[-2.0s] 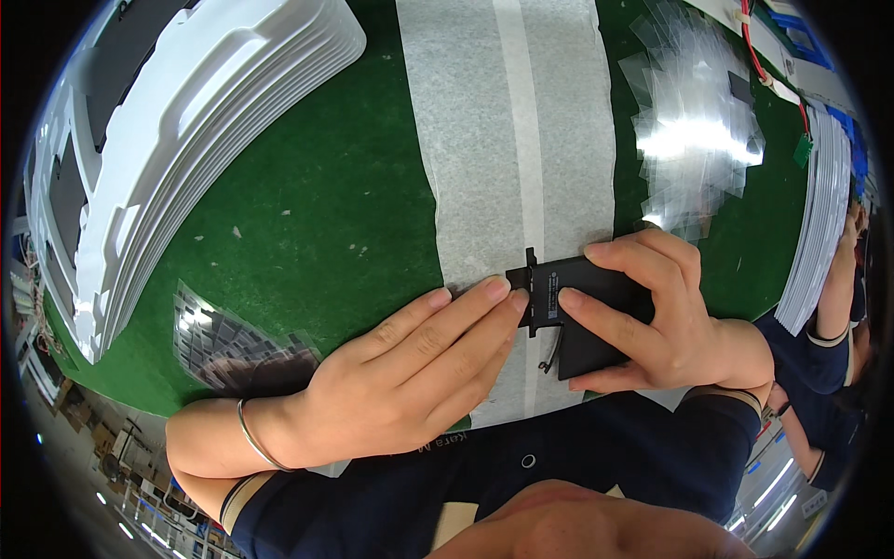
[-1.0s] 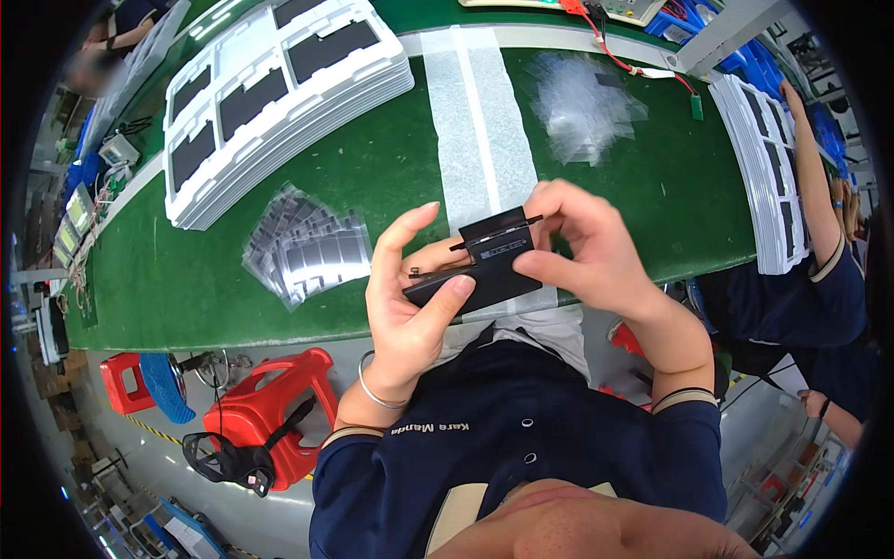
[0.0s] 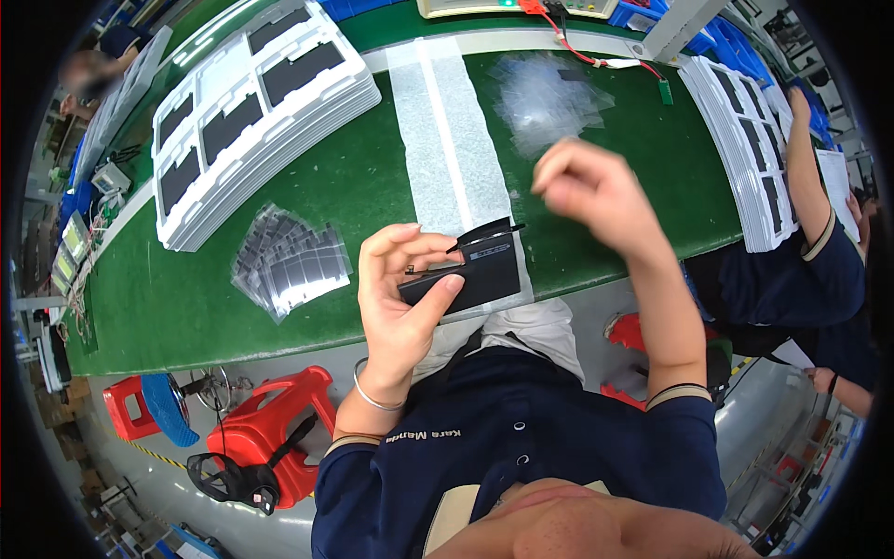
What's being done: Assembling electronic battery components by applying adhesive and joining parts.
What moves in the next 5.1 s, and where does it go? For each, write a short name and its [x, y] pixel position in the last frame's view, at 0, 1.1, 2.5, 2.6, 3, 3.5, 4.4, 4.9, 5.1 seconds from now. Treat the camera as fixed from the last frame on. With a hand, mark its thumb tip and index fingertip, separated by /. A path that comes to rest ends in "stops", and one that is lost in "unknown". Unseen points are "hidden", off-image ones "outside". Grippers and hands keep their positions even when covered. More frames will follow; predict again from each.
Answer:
black L-shaped battery: [472, 275] [482, 209] [451, 267] [461, 282] [440, 274] [435, 279] [445, 284] [434, 278] [437, 276]
left hand: [458, 281]/[416, 228] [560, 305]/[495, 204] [424, 277]/[392, 236] [437, 285]/[399, 230] [422, 288]/[398, 230] [408, 285]/[397, 232] [428, 294]/[428, 259] [430, 291]/[420, 257] [433, 285]/[423, 257]
right hand: [543, 194]/[550, 186] [495, 236]/[514, 226] [493, 278]/[493, 223] [494, 271]/[492, 246] [493, 266]/[485, 244] [488, 291]/[477, 236] [512, 231]/[512, 247] [504, 221]/[496, 224] [478, 190]/[475, 220]

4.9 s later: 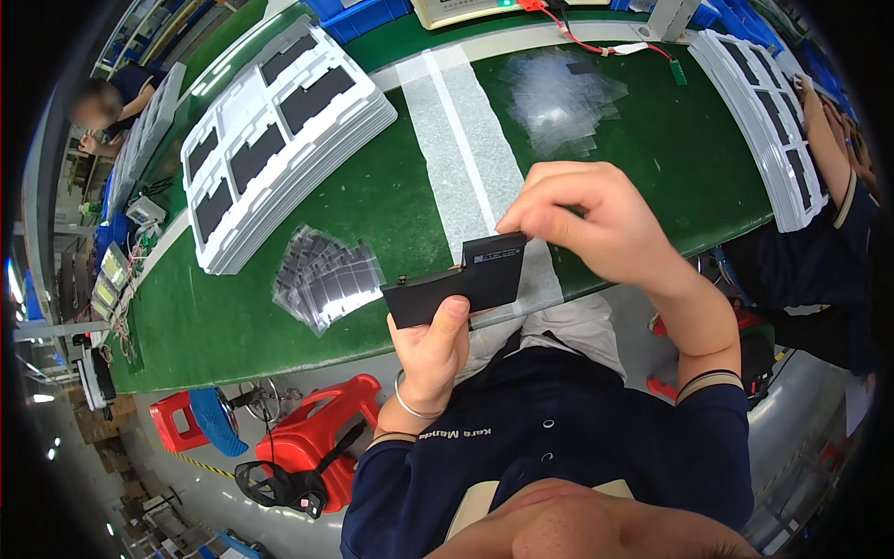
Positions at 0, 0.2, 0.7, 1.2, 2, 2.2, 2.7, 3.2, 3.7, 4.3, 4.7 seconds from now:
black L-shaped battery: [461, 285] [464, 282] [432, 270] [401, 271] [245, 98] stops
black L-shaped battery: [203, 151] [203, 151] [203, 151] [203, 151] [203, 151] [203, 151] [203, 151] [203, 151] [203, 151] [190, 172] [177, 152]
clear film with black adhesive strips: hidden hidden hidden hidden hidden hidden [352, 261] [457, 226] [467, 218] stops
left hand: [459, 297]/[448, 265] [462, 291]/[451, 265] [430, 280]/[417, 247] [387, 279]/[382, 249] [249, 103]/[244, 103] [329, 233]/[319, 188] [366, 263]/[346, 223] [447, 234]/[446, 190] [277, 119]/[278, 104] [188, 157]/[186, 158] [145, 158]/[143, 159]
right hand: [520, 226]/[515, 229] [493, 199]/[495, 227] [466, 168]/[466, 218] [469, 182]/[452, 196] [503, 198]/[497, 197] [506, 187]/[497, 186] [500, 168]/[490, 162] [502, 224]/[496, 216] [567, 101]/[565, 82] [539, 118]/[532, 101] [523, 117]/[515, 104]

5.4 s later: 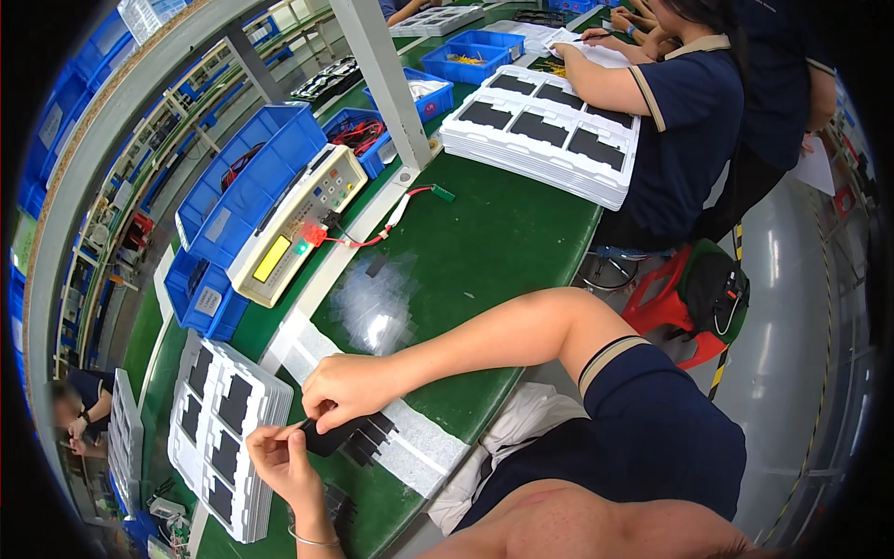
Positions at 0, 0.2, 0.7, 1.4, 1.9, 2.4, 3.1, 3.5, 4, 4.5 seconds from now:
black L-shaped battery: [327, 433] [328, 430] [353, 430] [331, 425] [329, 422] [308, 421] [385, 379] [391, 381] [389, 383] [400, 387]
left hand: [294, 431]/[274, 427] [310, 433]/[317, 432] [328, 434]/[349, 441] [325, 430]/[355, 424] [323, 425]/[355, 419] [295, 435]/[325, 423] [397, 477]/[379, 441] [388, 471]/[372, 442] [403, 482]/[372, 442] [412, 489]/[381, 445]
right hand: [325, 430]/[326, 417] [324, 426]/[328, 413] [324, 427]/[338, 417] [344, 419]/[308, 400] [339, 410]/[314, 399] [336, 411]/[302, 379] [429, 405]/[411, 386] [407, 399]/[405, 371] [403, 387]/[401, 368] [441, 410]/[387, 388]

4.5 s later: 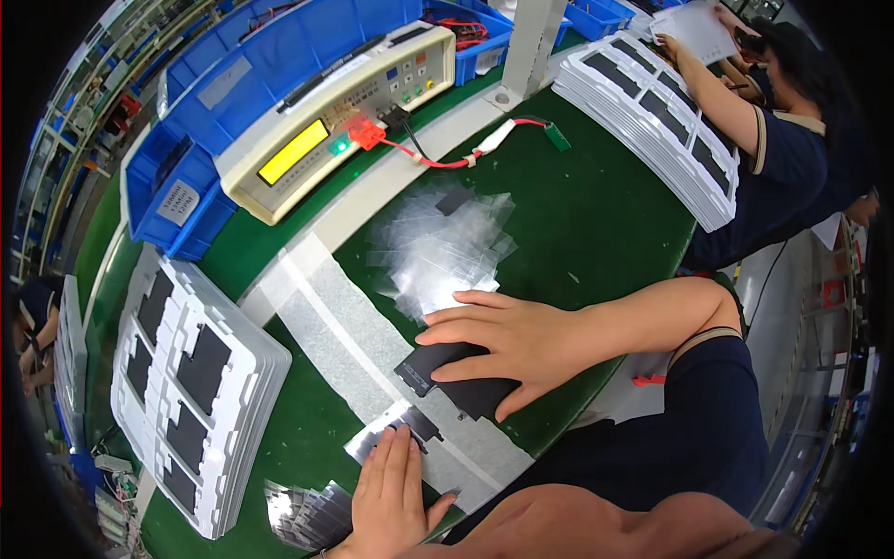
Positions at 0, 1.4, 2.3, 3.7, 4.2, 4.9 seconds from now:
black L-shaped battery: [458, 376] [473, 404] stops
printed paper sheet: [694, 31] [674, 18] [328, 283] [368, 285] [369, 288] [377, 267]
left hand: [443, 496]/[415, 445] [431, 481]/[399, 452] [252, 419]/[216, 381] [262, 427]/[277, 411] [264, 429]/[278, 413] [295, 438]/[304, 411]
right hand: [502, 409]/[446, 377] [691, 41]/[680, 35] [539, 85]/[449, 110] [486, 154]/[477, 159] [487, 153]/[477, 158] [505, 122]/[489, 132]

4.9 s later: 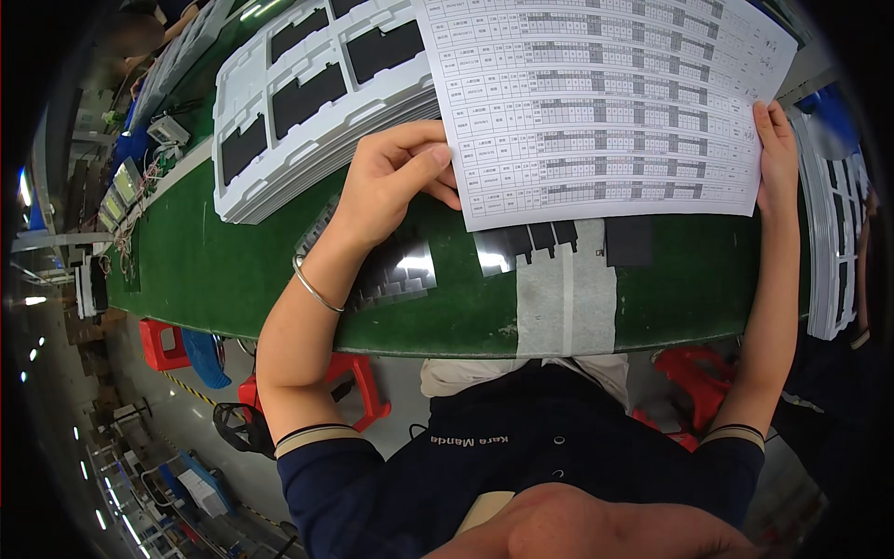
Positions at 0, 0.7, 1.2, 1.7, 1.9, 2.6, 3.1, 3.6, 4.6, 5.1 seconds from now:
printed paper sheet: [603, 101] [610, 94] [588, 126] [589, 124] [587, 129] [589, 107] [560, 91] [559, 90] [529, 102] [485, 105]
left hand: [445, 147]/[468, 137] [479, 203]/[491, 208] [477, 233]/[488, 247] [481, 241]/[491, 251] unknown
right hand: [758, 102]/[741, 98] [768, 104]/[751, 94] [777, 113]/[760, 101] [778, 115]/[760, 100] [778, 114]/[759, 101] [774, 113]/[755, 102] [760, 117]/[739, 107] [757, 116]/[737, 106] [739, 113]/[718, 104] [723, 90]/[697, 84]

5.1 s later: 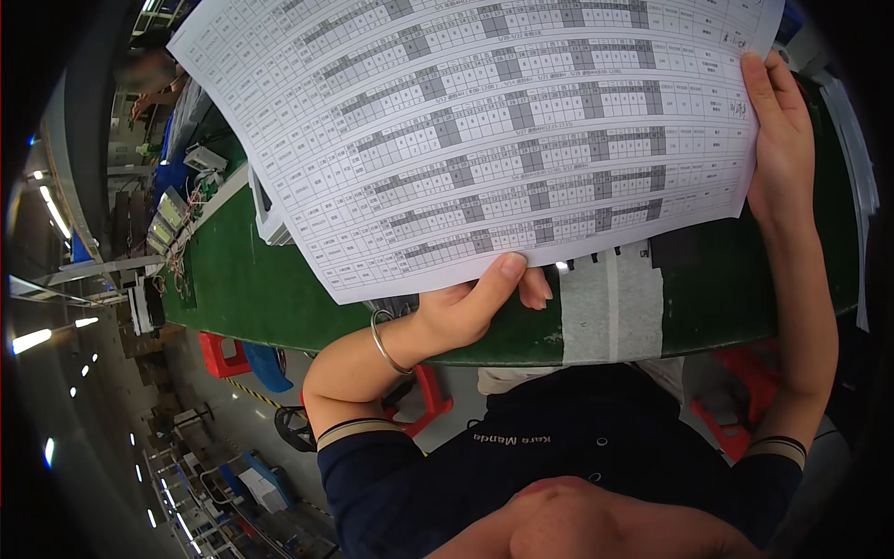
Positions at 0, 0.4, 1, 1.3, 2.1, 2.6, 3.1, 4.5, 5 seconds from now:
printed paper sheet: [503, 112] [509, 129] [513, 134] [503, 125] stops
left hand: [515, 257]/[538, 255] [527, 260]/[545, 256] [532, 257]/[543, 282] [525, 253]/[538, 281] [519, 251]/[535, 257] [504, 253]/[530, 265] [502, 251]/[530, 260] stops
right hand: [752, 62]/[724, 58] [746, 74]/[720, 70] [757, 90]/[729, 77] [751, 89]/[721, 72] [736, 93]/[713, 80] [737, 92]/[716, 78] unknown

